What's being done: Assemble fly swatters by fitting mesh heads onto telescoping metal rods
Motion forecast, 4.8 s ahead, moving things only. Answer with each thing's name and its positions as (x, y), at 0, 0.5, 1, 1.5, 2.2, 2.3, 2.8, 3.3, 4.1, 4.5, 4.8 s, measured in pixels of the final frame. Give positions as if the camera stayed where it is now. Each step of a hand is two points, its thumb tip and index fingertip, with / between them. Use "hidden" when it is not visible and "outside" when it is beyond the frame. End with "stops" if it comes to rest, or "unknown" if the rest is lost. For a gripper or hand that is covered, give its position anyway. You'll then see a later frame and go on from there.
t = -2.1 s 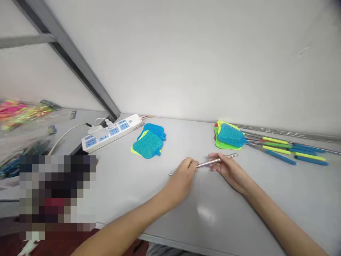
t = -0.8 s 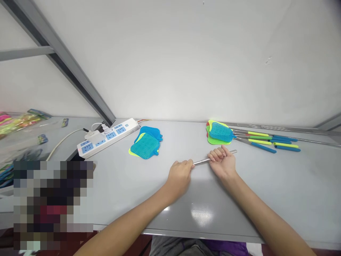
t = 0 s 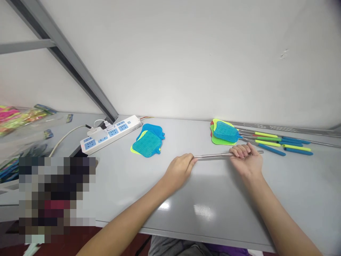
telescoping metal rod: (221, 155) (220, 157) (219, 163) (216, 165) (218, 160) (218, 161) (220, 165) stops
left hand: (196, 160)/(193, 166) (198, 162)/(197, 168) (200, 171)/(196, 178) (202, 171)/(198, 182) (201, 167)/(199, 175) (202, 168)/(199, 176) (204, 172)/(198, 180) stops
right hand: (247, 145)/(250, 154) (243, 144)/(247, 152) (242, 144)/(244, 157) (235, 145)/(237, 158) (254, 140)/(245, 145) (256, 140)/(245, 146) (251, 144)/(250, 155) (249, 147)/(248, 156) (247, 148)/(248, 156) (247, 149)/(248, 157) (249, 150)/(248, 157)

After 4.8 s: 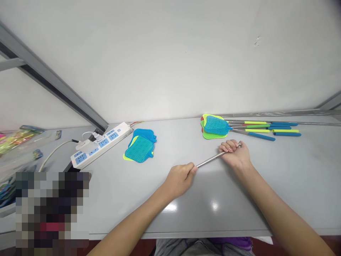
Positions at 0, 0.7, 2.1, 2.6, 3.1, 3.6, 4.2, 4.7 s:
telescoping metal rod: (210, 160) (207, 162) (206, 161) (205, 162) (205, 165) (204, 167) stops
right hand: (239, 141)/(238, 148) (234, 134)/(235, 147) (226, 135)/(231, 143) (224, 137)/(230, 144) (226, 140)/(231, 148) (227, 143)/(231, 152) (224, 142)/(228, 152) (227, 145)/(229, 155)

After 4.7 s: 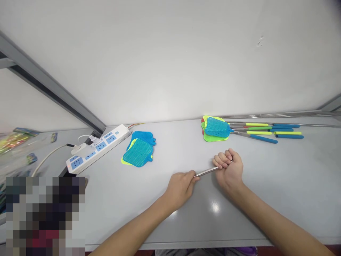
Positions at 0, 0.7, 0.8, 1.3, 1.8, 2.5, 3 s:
right hand: (229, 149)/(231, 160) (224, 148)/(228, 158) (224, 147)/(229, 156) (224, 147)/(231, 154) (229, 145)/(235, 151) (227, 149)/(230, 159) (225, 148)/(229, 156)

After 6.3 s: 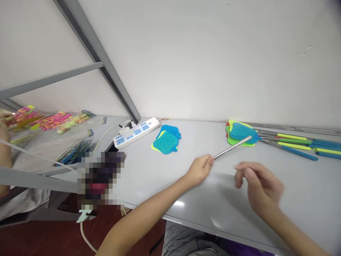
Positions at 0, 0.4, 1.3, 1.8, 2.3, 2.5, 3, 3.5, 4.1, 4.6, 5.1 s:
telescoping metal rod: (224, 151) (228, 149) (237, 155) (238, 153) (237, 154) (236, 155) (236, 154) (236, 154) (236, 154) (234, 157) (232, 157)
blue mesh swatter head: (166, 143) (166, 143) (166, 143) (166, 139) (168, 140) (170, 140) (171, 139) (174, 135) (193, 142) stops
left hand: (213, 158)/(213, 168) (212, 157)/(213, 166) (189, 136)/(190, 136) (177, 145)/(166, 130) (179, 145)/(170, 130) (180, 144)/(171, 130) (182, 143)/(171, 127) (184, 137)/(170, 122) (202, 149)/(186, 126) (198, 145)/(188, 129) (198, 144)/(188, 130)
right hand: (239, 168)/(230, 167) (228, 149)/(224, 150) (229, 148)/(223, 153) (228, 147)/(224, 149) (226, 148)/(223, 150) (226, 149)/(222, 151) (226, 148)/(222, 151) (226, 148)/(222, 151) (231, 148)/(223, 150) (233, 147)/(223, 155) (231, 149)/(219, 155)

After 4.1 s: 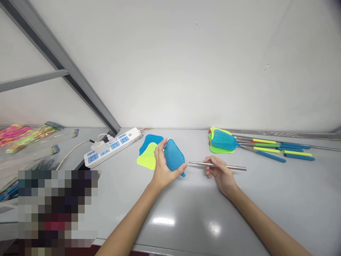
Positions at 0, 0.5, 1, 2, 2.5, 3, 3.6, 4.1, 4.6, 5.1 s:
telescoping metal rod: (217, 166) (215, 170) (213, 170) (222, 164) (225, 163) (225, 163) (227, 163) stops
blue mesh swatter head: (174, 156) (172, 155) (172, 155) (176, 155) (178, 155) (178, 155) (180, 157) (181, 157) (181, 158) (182, 160)
left hand: (184, 163)/(166, 140) (179, 159)/(169, 142) (180, 158)/(169, 143) (168, 148)/(164, 140) (170, 149)/(165, 139) (169, 149)/(165, 139) (171, 151)/(166, 141) (171, 151)/(166, 141) (172, 151)/(167, 141) (174, 153)/(169, 143)
right hand: (213, 159)/(206, 162) (214, 159)/(205, 168) (212, 161)/(200, 169) (221, 154)/(211, 160) (223, 153)/(214, 159) (224, 154)/(214, 159) (226, 154)/(215, 159) (225, 154)/(216, 159) (226, 154)/(216, 159) (226, 156)/(217, 161)

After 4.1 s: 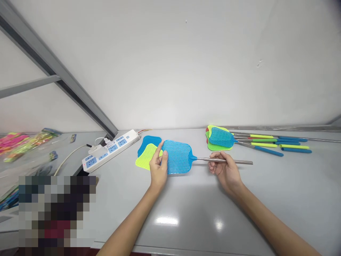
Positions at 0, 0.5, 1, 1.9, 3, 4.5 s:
telescoping metal rod: (224, 161) (225, 161) (226, 162) (234, 169) (235, 167) (245, 169)
blue mesh swatter head: (177, 157) (178, 159) (179, 160) (186, 167) (185, 163) (191, 178)
left hand: (168, 152)/(163, 142) (169, 152)/(164, 142) (171, 153)/(166, 144) (176, 162)/(171, 152) (178, 157)/(177, 153) (191, 174)/(186, 183)
right hand: (222, 152)/(213, 157) (223, 152)/(213, 157) (223, 153)/(215, 159) (231, 159)/(225, 171) (231, 158)/(220, 165) (240, 156)/(231, 172)

